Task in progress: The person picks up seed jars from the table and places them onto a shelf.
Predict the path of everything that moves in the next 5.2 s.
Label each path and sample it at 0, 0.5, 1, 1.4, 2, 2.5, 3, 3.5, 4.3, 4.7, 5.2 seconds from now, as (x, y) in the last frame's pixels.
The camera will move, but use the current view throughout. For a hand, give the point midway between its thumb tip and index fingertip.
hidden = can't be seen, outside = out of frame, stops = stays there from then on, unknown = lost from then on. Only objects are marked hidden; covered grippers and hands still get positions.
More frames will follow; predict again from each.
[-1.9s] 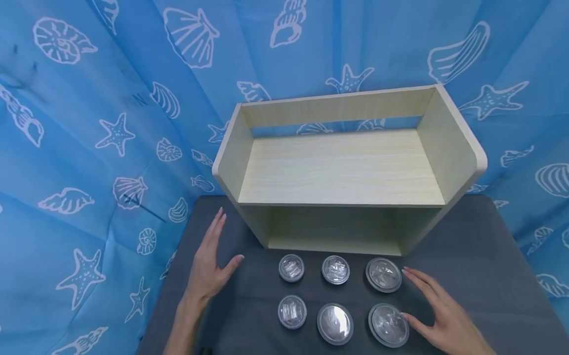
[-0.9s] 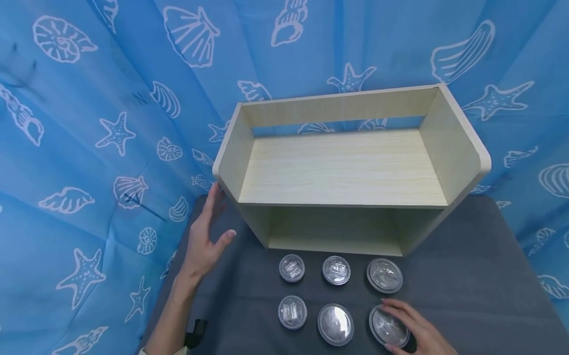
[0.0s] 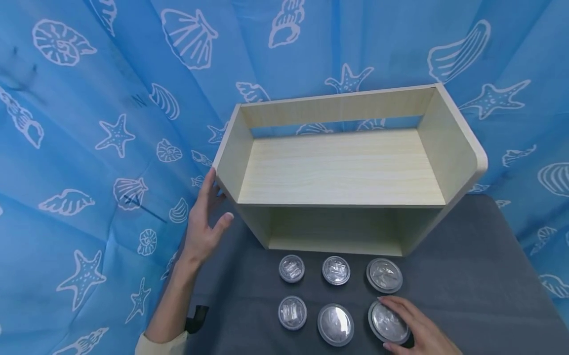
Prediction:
large clear lidded seed jar: (389, 322) (384, 314) (378, 296) (371, 283) (351, 256) (328, 231) (310, 202) (290, 180) (268, 166) (263, 167) (261, 166)
left hand: (227, 191) (227, 182) (228, 167) (229, 163) (226, 155) (227, 150) stops
right hand: (386, 322) (381, 314) (377, 297) (370, 282) (352, 256) (328, 231) (310, 202) (290, 178) (268, 159) (263, 161) (263, 161)

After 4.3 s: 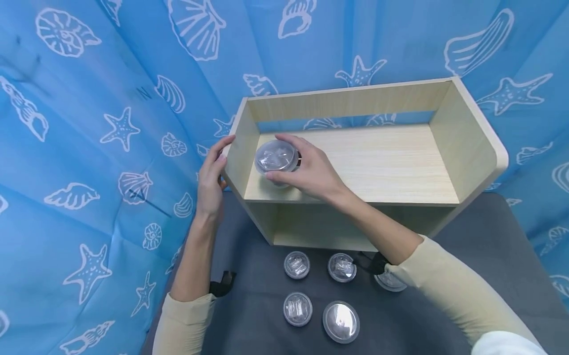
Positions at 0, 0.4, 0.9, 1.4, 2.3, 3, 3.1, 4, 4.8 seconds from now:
right hand: (277, 155) (271, 157) (270, 157) (283, 158) (331, 176) (364, 211) (369, 215) (403, 245) (401, 266)

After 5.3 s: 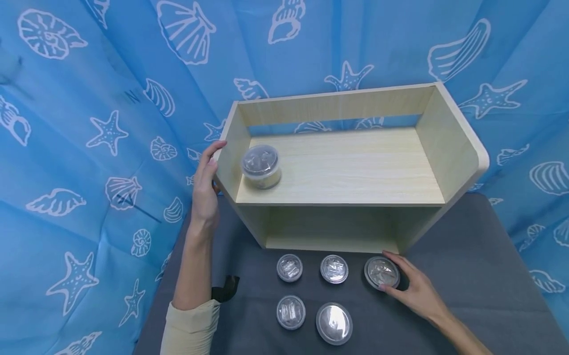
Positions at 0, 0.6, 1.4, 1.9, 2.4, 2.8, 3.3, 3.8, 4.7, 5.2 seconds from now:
large clear lidded seed jar: (382, 273) (382, 273) (384, 265) (381, 264) (379, 258) (378, 249) (368, 232) (356, 208) (339, 165) (329, 161)
right hand: (386, 270) (385, 271) (389, 260) (385, 259) (386, 253) (386, 246) (376, 231) (365, 204) (347, 159) (339, 153)

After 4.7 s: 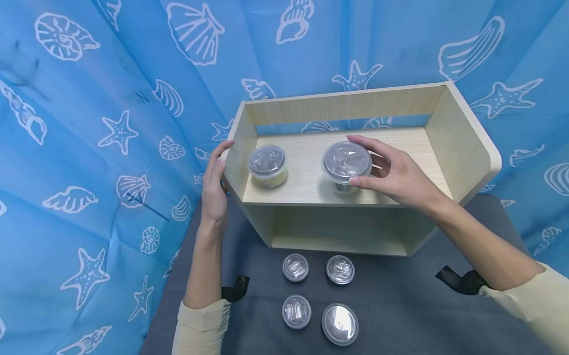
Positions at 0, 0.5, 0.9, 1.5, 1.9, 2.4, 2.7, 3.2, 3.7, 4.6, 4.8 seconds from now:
large clear lidded seed jar: (347, 166) (336, 162) stops
right hand: (355, 159) (346, 154) (344, 152) (354, 152) (364, 168) (378, 202) (383, 220) (369, 259) (358, 279) (341, 311) (340, 316)

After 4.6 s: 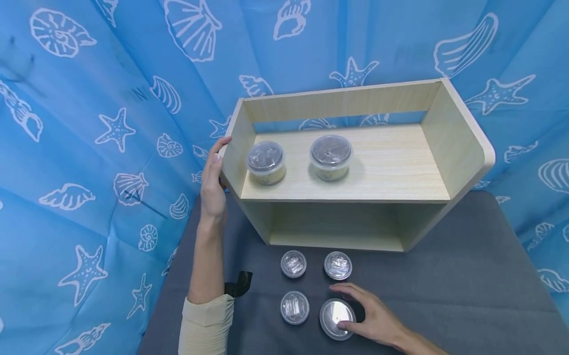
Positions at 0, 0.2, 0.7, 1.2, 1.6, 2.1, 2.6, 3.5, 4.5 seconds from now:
large clear lidded seed jar: (337, 319) (337, 319) (337, 319) (338, 315) (344, 299) (355, 280) (366, 264) (392, 217) (394, 161)
right hand: (339, 306) (338, 312) (336, 320) (336, 315) (342, 298) (352, 279) (366, 264) (393, 217) (394, 154)

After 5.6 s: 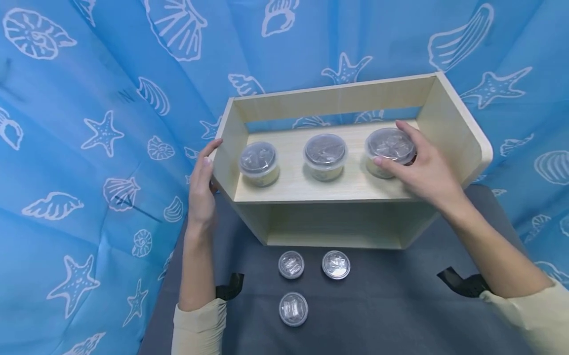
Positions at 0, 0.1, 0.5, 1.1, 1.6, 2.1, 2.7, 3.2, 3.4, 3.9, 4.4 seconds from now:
left hand: (221, 148) (219, 147) (206, 151) (180, 172) (209, 212) (240, 239) (275, 264) (293, 287) (297, 294) (304, 305) (307, 311)
right hand: (393, 139) (393, 139) (399, 133) (431, 129) (460, 125) (482, 124) (482, 130) (480, 134) stops

